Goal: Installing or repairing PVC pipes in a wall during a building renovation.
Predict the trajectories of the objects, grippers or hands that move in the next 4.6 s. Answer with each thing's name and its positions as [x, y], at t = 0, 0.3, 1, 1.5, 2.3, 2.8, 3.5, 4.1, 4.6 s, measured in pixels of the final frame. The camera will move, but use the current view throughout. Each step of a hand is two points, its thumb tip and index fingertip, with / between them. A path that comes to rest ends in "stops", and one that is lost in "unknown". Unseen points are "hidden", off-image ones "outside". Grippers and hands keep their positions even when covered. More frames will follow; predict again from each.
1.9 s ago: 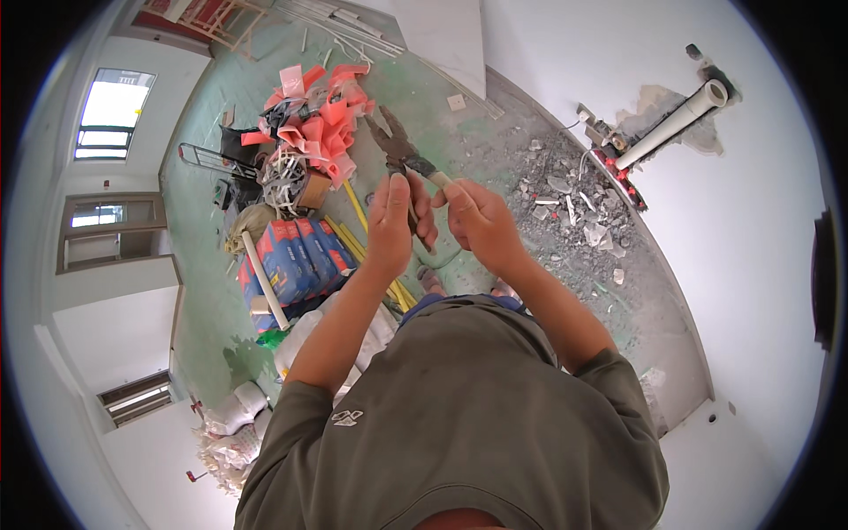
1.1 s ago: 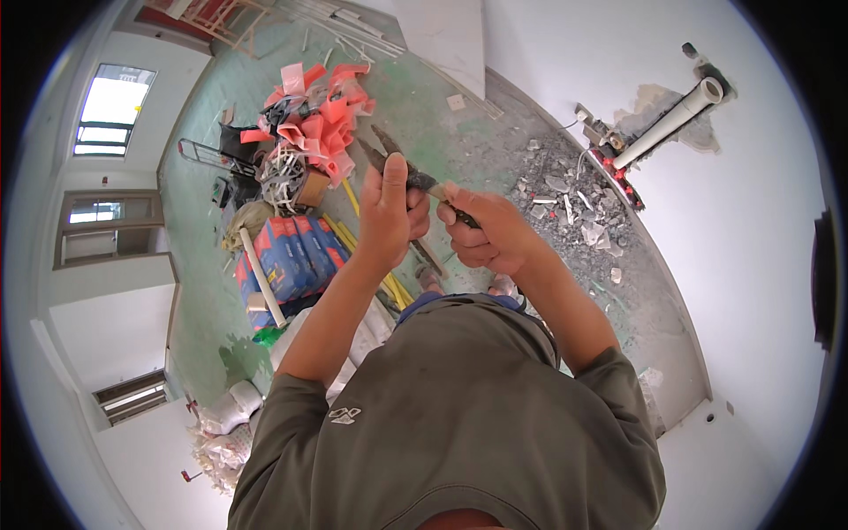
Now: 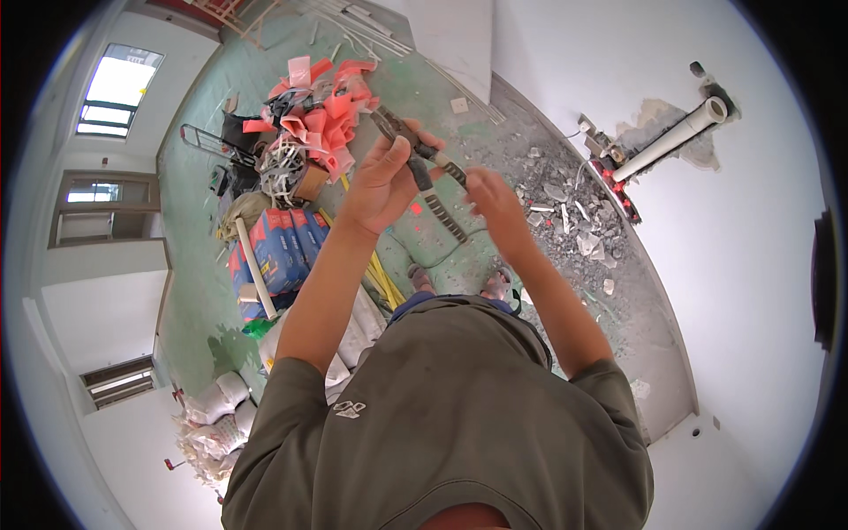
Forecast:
pliers with taped handles: [407, 142] [431, 152] [445, 163] [445, 159] [453, 180] [499, 190] [570, 196] [596, 190] [615, 197]
left hand: [402, 138]/[420, 130] [418, 141]/[428, 150] [433, 148]/[444, 173] [435, 147]/[459, 159] [439, 173]/[458, 172] [494, 182]/[506, 184] [524, 145]/[530, 156] [596, 183]/[594, 198] [612, 192]/[610, 201]
right hand: [471, 174]/[460, 182] [469, 185]/[453, 198] [468, 198]/[475, 202] [476, 190]/[465, 213] [476, 215]/[462, 220] [491, 238]/[475, 229] [551, 205]/[539, 206] [584, 195]/[573, 193] [602, 202]/[593, 204]

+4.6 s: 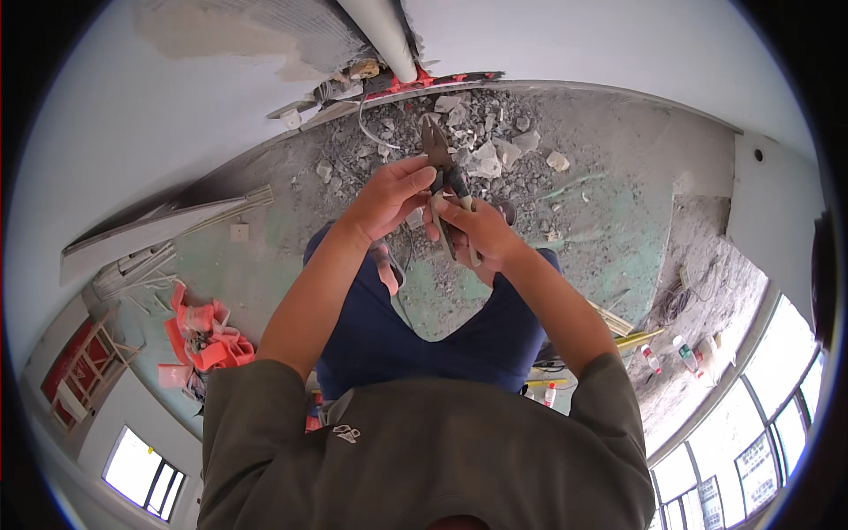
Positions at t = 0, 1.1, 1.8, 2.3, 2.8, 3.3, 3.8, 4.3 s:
pliers with taped handles: [441, 159] [473, 102] [441, 90] [431, 98] [415, 107] [434, 107] [424, 98] [398, 87]
left hand: [428, 171]/[445, 178] [462, 111]/[473, 112] [431, 88]/[442, 106] [418, 87]/[428, 120] [384, 95]/[418, 81] [420, 92]/[438, 99] [415, 87]/[426, 101] [383, 77]/[398, 84]
right hand: [438, 201]/[432, 219] [479, 135]/[473, 141] [462, 116]/[449, 129] [459, 119]/[446, 135] [453, 115]/[433, 134] [449, 115]/[436, 127] [423, 111]/[427, 115] [426, 122]/[429, 122]

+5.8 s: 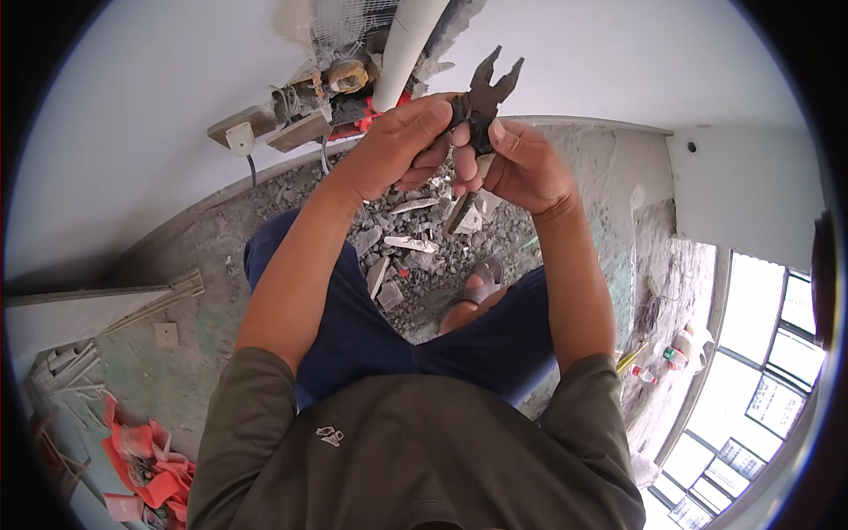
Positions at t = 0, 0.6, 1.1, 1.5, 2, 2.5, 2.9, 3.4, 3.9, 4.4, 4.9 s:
pliers with taped handles: [481, 107] [470, 97] [466, 95] [476, 108] [463, 99] [466, 102] [457, 93] [454, 89] [386, 78] [391, 84] [423, 64]
left hand: [441, 105]/[470, 113] [444, 105]/[446, 96] [441, 102]/[451, 98] [438, 107]/[461, 106] [441, 102]/[452, 104] [426, 100]/[439, 137] [432, 100]/[438, 92] [424, 94]/[433, 123] [392, 72]/[400, 90] [408, 84]/[407, 92] [398, 88]/[418, 103]
right hand: [502, 118]/[462, 137] [464, 116]/[450, 132] [467, 117]/[452, 117] [484, 126]/[452, 126] [461, 120]/[446, 127] [476, 126]/[435, 141] [446, 118]/[437, 129] [460, 105]/[436, 123] [433, 126]/[414, 138] [424, 123]/[425, 129] [443, 107]/[435, 112]

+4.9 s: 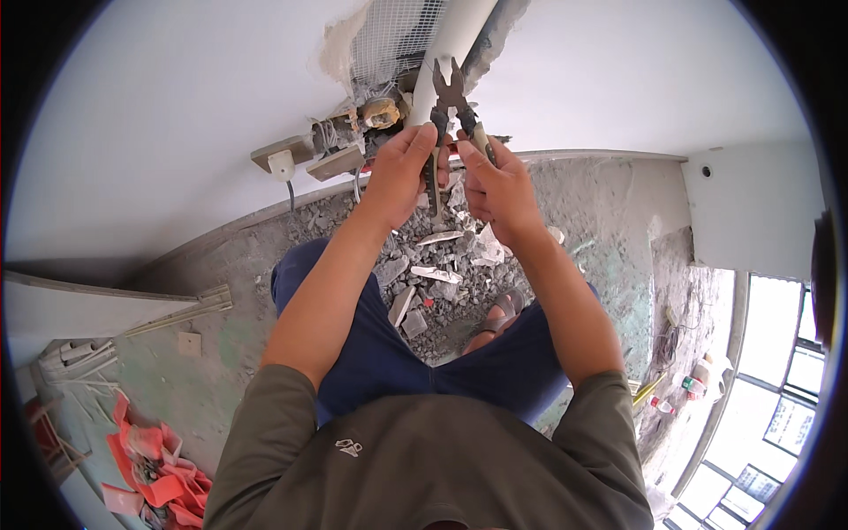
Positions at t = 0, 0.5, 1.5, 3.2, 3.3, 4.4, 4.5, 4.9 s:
pliers with taped handles: [452, 103] [478, 124] [483, 115] [481, 119] [484, 121] [490, 114] [491, 116] [482, 119]
left hand: [430, 126]/[447, 140] [463, 144]/[472, 148] [473, 129]/[481, 137] [434, 94]/[410, 96] [434, 94]/[411, 96] [432, 105]/[426, 112] [443, 94]/[432, 106] [441, 84]/[440, 101]
right hand: [470, 144]/[462, 149] [470, 172]/[465, 178] [473, 147]/[480, 166] [468, 148]/[478, 174] [468, 149]/[479, 175] [477, 148]/[484, 157] [479, 149]/[486, 163] [469, 152]/[476, 164]

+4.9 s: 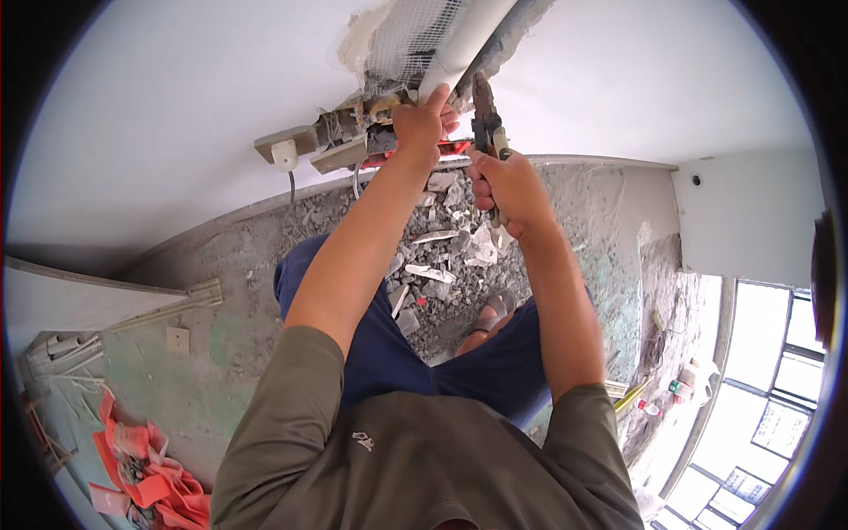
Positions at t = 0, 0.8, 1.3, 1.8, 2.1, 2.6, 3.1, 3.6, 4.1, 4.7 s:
pliers with taped handles: [486, 118] [470, 128] [459, 104] [460, 106] [460, 109] [638, 172] [540, 102] [493, 100] [482, 90] [512, 86]
left hand: [444, 83]/[442, 100] [445, 88]/[438, 103] [438, 78]/[445, 97] [438, 75]/[446, 101] [441, 79]/[444, 106] [423, 101]/[429, 110] [423, 67]/[427, 76] [436, 65]/[436, 72] [437, 61]/[437, 65] [443, 146]/[441, 142]
right hand: [472, 149]/[479, 161] [472, 174]/[460, 166] [462, 151]/[459, 161] [456, 148]/[458, 164] [459, 154]/[450, 159] [640, 222]/[612, 203] [522, 107]/[509, 113] [474, 76]/[468, 79] [454, 76]/[455, 76] [484, 73]/[482, 72]

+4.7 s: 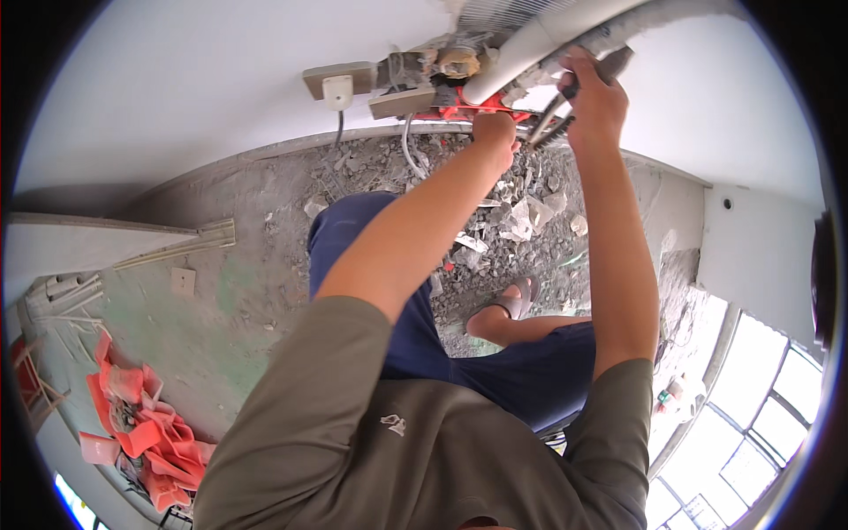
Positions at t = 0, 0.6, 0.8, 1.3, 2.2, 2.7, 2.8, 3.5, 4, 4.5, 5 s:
pliers with taped handles: [598, 74] [614, 78] [610, 76] [615, 79] [612, 77] [612, 75] [610, 74] [603, 72] [600, 69] [572, 74] [578, 67]
left hand: [501, 114]/[498, 109] [462, 109]/[469, 104] [461, 109]/[463, 106] [470, 102]/[468, 98] [468, 101]/[471, 94] [466, 98]/[469, 92] [465, 98]/[468, 91] [460, 95]/[469, 90] stops
right hand: [572, 53]/[568, 50] [592, 58]/[584, 58] [587, 57]/[579, 58] [592, 57]/[584, 58] [591, 56]/[583, 55] [588, 56]/[581, 56] [586, 55]/[579, 54] [580, 54]/[575, 58] [575, 51]/[568, 51] [551, 51]/[555, 50] [543, 44]/[556, 47]

